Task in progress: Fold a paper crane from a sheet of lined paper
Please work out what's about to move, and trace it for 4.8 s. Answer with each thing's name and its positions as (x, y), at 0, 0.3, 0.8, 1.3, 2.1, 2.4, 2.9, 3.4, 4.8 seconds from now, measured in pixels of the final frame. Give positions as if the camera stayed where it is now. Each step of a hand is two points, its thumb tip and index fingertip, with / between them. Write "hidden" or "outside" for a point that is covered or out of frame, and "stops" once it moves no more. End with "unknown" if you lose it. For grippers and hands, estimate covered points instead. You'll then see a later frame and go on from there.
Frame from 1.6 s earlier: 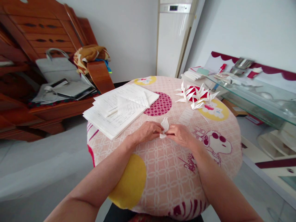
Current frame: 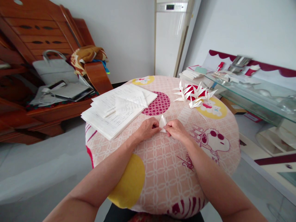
white folded paper crane: (162, 123) (163, 123) (162, 123) (162, 123) (163, 121) (162, 123) (165, 121) (163, 112) (159, 116)
left hand: (160, 128)/(157, 130) (160, 129)/(158, 131) (159, 128)/(158, 131) (159, 127)/(157, 131) (161, 127)/(163, 128) (158, 128)/(162, 121) (161, 126)/(164, 116) (167, 113)/(164, 116) (160, 108)/(157, 115)
right hand: (166, 128)/(168, 135) (166, 128)/(168, 135) (166, 127)/(167, 133) (165, 127)/(166, 132) (165, 127)/(164, 130) (164, 128)/(165, 132) (164, 126)/(166, 128) (163, 117)/(165, 121) (159, 122)/(160, 127)

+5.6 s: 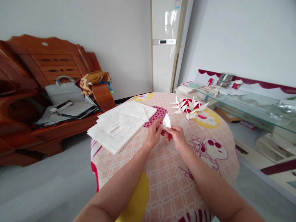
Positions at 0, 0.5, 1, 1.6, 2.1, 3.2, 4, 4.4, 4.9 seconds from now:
left hand: (164, 125)/(163, 121) (164, 131)/(162, 127) (165, 133)/(163, 126) (165, 131)/(164, 123) (162, 127)/(161, 127) (162, 128)/(163, 123) (162, 129)/(162, 127) (163, 130)/(162, 128) (164, 128)/(161, 129)

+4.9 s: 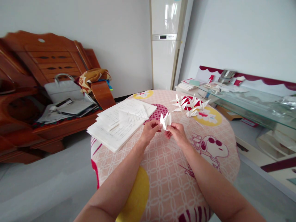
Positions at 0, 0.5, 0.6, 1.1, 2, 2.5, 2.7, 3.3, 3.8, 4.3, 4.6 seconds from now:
left hand: (164, 125)/(161, 127) (162, 127)/(162, 122) (162, 127)/(162, 122) (162, 128)/(160, 125) (164, 125)/(163, 125) (164, 125)/(161, 125) (164, 125)/(161, 124) (164, 126)/(162, 124) (167, 127)/(163, 124) (168, 129)/(165, 122) (170, 133)/(168, 120)

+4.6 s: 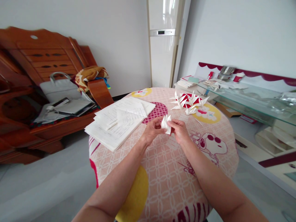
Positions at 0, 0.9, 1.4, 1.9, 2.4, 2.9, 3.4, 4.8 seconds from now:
left hand: (168, 131)/(167, 118) (167, 130)/(166, 120) (165, 126)/(165, 122) (163, 123)/(162, 118) (162, 124)/(161, 117) (168, 125)/(168, 121) (160, 123)/(161, 128) (164, 124)/(168, 127)

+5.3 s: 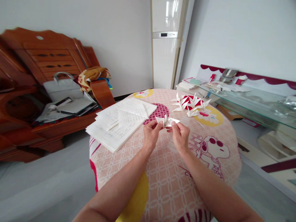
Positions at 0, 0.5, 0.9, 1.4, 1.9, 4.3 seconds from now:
left hand: (163, 122)/(165, 122) (165, 123)/(162, 132) (160, 119)/(162, 122) (162, 122)/(164, 121) (162, 121)/(163, 124) (163, 123)/(162, 126)

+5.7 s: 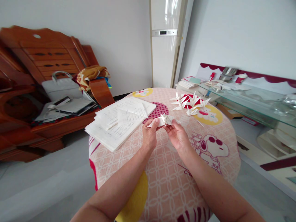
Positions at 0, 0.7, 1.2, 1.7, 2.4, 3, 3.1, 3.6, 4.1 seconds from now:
left hand: (159, 119)/(159, 123) (161, 119)/(159, 124) (161, 121)/(160, 123) (160, 121)/(160, 122) (159, 119)/(159, 122) (158, 129)/(165, 119) (158, 128)/(163, 120) (157, 126)/(159, 125) (162, 128)/(164, 124)
right hand: (171, 119)/(171, 120) (171, 119)/(171, 122) (171, 120)/(171, 124) (172, 119)/(171, 123) (173, 118)/(173, 122) (173, 121)/(173, 124) (172, 122)/(172, 125) (173, 128)/(166, 124) (172, 127)/(167, 122)

